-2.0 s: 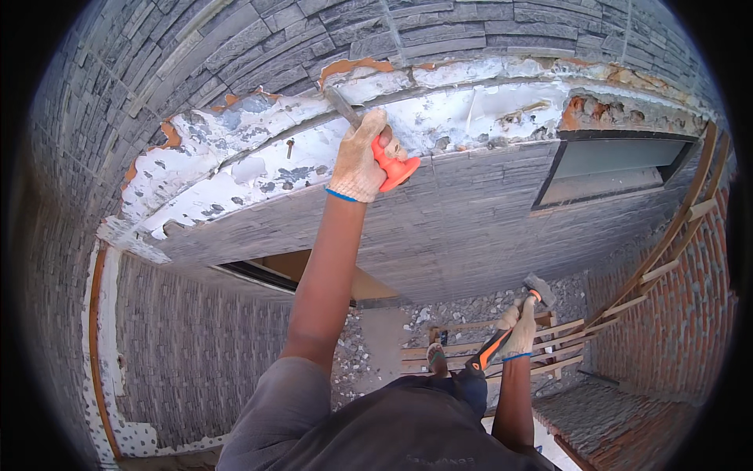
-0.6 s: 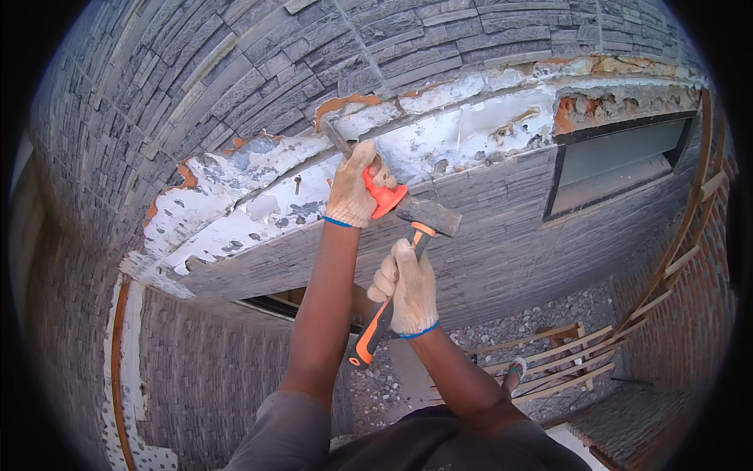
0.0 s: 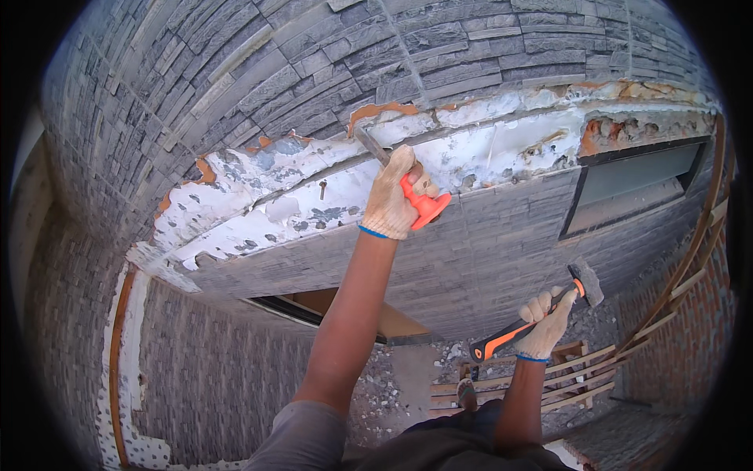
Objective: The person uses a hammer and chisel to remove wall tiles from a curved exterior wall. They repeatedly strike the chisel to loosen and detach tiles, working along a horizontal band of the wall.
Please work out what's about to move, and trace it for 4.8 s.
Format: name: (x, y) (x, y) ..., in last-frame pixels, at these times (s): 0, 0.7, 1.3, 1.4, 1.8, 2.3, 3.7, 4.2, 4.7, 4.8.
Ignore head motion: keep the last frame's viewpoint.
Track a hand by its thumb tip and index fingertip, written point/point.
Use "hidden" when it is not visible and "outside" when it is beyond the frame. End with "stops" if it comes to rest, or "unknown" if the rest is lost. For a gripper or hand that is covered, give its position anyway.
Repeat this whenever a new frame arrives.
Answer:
steel chisel with orange hand guard: (402, 178) (400, 176) (404, 174) (404, 173) (407, 171) (393, 168) (353, 199) (368, 195) (374, 192) (373, 190)
club hammer with black and orange handle: (545, 311) (564, 338) (508, 298) (496, 300) (507, 298) (428, 277) (510, 339) (449, 313) (446, 262) (448, 305)
left hand: (404, 146)/(408, 162) (398, 144)/(406, 161) (398, 140)/(405, 158) (402, 140)/(409, 157) (405, 137)/(411, 155) (393, 134)/(398, 151) (368, 190)/(370, 194) (380, 179)/(384, 189) stops
right hand: (577, 292)/(556, 295) (593, 318)/(575, 323) (522, 265)/(509, 281) (513, 274)/(504, 288) (524, 271)/(507, 284) (449, 250)/(439, 269) (512, 319)/(503, 327) (441, 326)/(444, 311) (431, 285)/(436, 274) (434, 317)/(438, 306)

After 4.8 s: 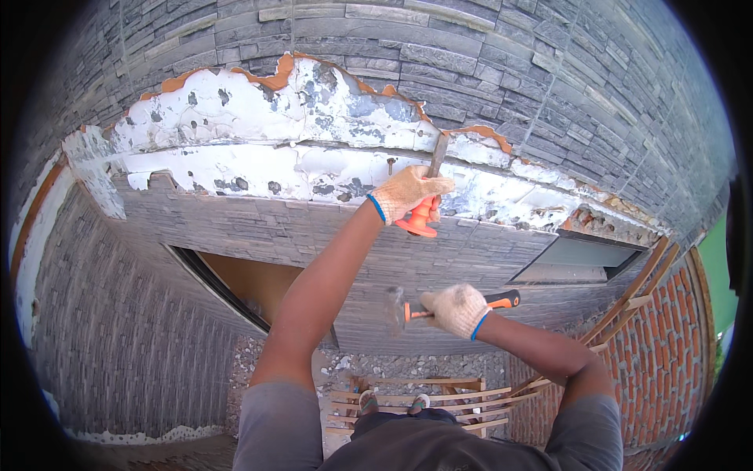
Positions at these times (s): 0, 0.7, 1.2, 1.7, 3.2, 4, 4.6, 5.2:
steel chisel with orange hand guard: (431, 188) (431, 186) (429, 188) (420, 185) (417, 208) (410, 182) stops
club hammer with black and orange handle: (445, 310) (457, 261) (471, 269) (449, 328) (443, 336) (430, 312) (446, 273) (431, 307)
left hand: (453, 186)/(442, 193) (453, 184)/(442, 189) (450, 180)/(442, 188) (441, 178)/(431, 187) (440, 200)/(430, 209) (436, 172)/(422, 184) (438, 171)/(425, 180) (436, 168)/(425, 178)
right hand: (429, 318)/(434, 309) (440, 282)/(442, 275) (456, 274)/(462, 268) (439, 339)/(443, 330) (434, 347)/(433, 339) (419, 324)/(423, 314) (430, 279)/(437, 272) (424, 324)/(422, 314)

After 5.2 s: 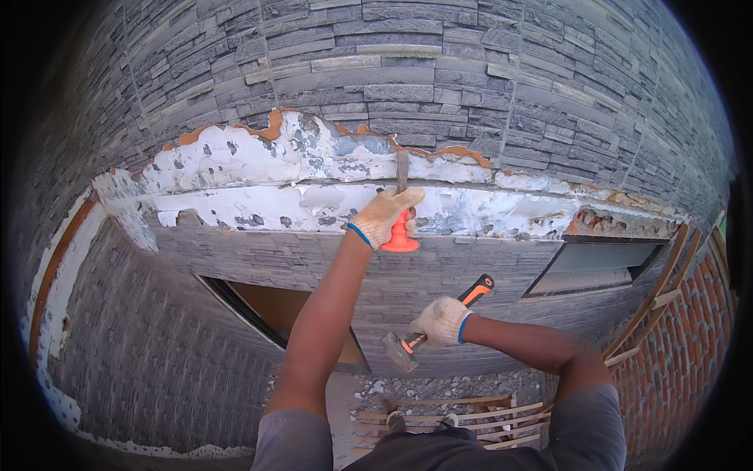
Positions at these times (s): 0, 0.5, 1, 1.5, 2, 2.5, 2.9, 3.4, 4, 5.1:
steel chisel with orange hand guard: (401, 205) (402, 205) (405, 203) (384, 387) (397, 428) (429, 415) (545, 372) (659, 401) (386, 428) (518, 232)
club hammer with black and orange handle: (435, 324) (439, 286) (443, 269) (493, 440) outside (489, 458) (509, 458) outside outside (512, 418)
left hand: (421, 192)/(414, 203) (421, 191)/(416, 204) (421, 189)/(415, 200) (395, 385)/(384, 368) (399, 425)/(398, 426) (436, 430)/(439, 416) (549, 390)/(545, 382) (630, 419)/(635, 410) (402, 444)/(393, 435) (530, 252)/(534, 249)
right hand: (430, 340)/(428, 331) (424, 300)/(430, 292) (426, 274)/(433, 268) (486, 439)/(492, 440) outside (484, 453)/(484, 457) (504, 447)/(501, 451) outside outside (529, 403)/(521, 406)

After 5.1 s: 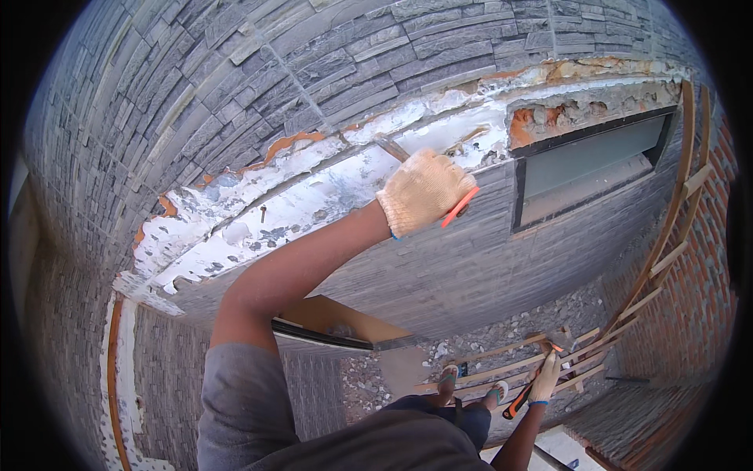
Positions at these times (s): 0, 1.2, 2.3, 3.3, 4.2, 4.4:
steel chisel with orange hand guard: (426, 179) (472, 143) (447, 155) (451, 140) (453, 144) (458, 146)
club hammer with black and orange handle: (537, 376) (531, 383) (538, 357) (496, 280) (474, 265) (551, 292)
left hand: (455, 195)/(458, 190) (501, 173)/(504, 169) (476, 175)/(466, 171) (476, 161)/(475, 158) (485, 161)/(484, 157) (487, 162)/(485, 158)
right hand: (554, 354)/(545, 359) (538, 354)/(533, 364) (566, 338)/(552, 332) (528, 259)/(503, 257) (519, 249)/(504, 252) (587, 290)/(573, 278)

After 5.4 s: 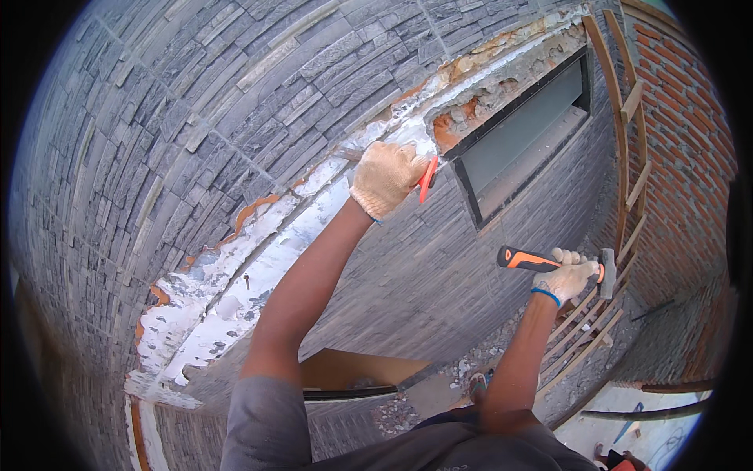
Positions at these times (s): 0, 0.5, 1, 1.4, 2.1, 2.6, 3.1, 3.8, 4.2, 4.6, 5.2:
steel chisel with orange hand guard: (388, 166) (392, 166) (388, 164) (387, 163) (386, 162) (373, 169) (371, 173) (370, 148) (371, 156) (413, 355) (429, 382)
club hammer with black and orange handle: (565, 267) (565, 266) (563, 266) (573, 274) (558, 266) (554, 287) (519, 270) (581, 259) (558, 248) (517, 379) (558, 411)
left hand: (418, 173)/(412, 171) (418, 170)/(413, 168) (419, 167)/(413, 166) (423, 167)/(417, 164) (409, 164)/(408, 159) (402, 171)/(396, 166) (407, 187)/(405, 171) (399, 148)/(394, 138) (405, 153)/(394, 147) (429, 367)/(422, 359) (442, 391)/(437, 386)
right hand: (593, 261)/(581, 260) (587, 256)/(578, 263) (584, 249)/(576, 259) (593, 250)/(585, 259) (576, 246)/(567, 258) (567, 255)/(561, 268) (526, 239)/(516, 244) (601, 229)/(583, 231) (570, 221)/(556, 231) (508, 378)/(512, 379) (550, 405)/(549, 407)

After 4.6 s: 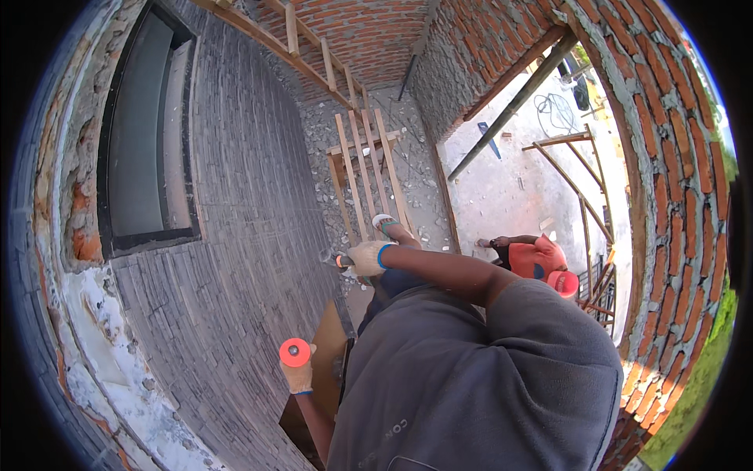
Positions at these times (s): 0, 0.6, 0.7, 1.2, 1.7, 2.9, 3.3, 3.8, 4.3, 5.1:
steel chisel with orange hand guard: (295, 357) (333, 342) (345, 342) (420, 334) (419, 319) (83, 355) (78, 333) (67, 297) (84, 336) (78, 344)
club hammer with black and orange handle: (362, 260) (423, 222) (437, 206) (431, 152) (351, 149) (372, 204) (336, 178) (288, 208) (264, 186) (132, 282)
left hand: (313, 346)/(303, 349) (346, 333)/(340, 336) (360, 334)/(353, 336) (421, 320)/(421, 321) (423, 301)/(423, 304) (82, 324)/(82, 331) (83, 308)/(82, 314) (85, 275)/(81, 271) (89, 319)/(85, 320) (79, 318)/(76, 324)
right hand: (356, 271)/(361, 264) (412, 228)/(414, 228) (426, 213)/(436, 214) (424, 169)/(436, 165) (343, 166)/(349, 162) (353, 201)/(360, 205) (323, 174)/(328, 180) (275, 222)/(282, 204) (251, 190)/(252, 194) (117, 261)/(130, 276)

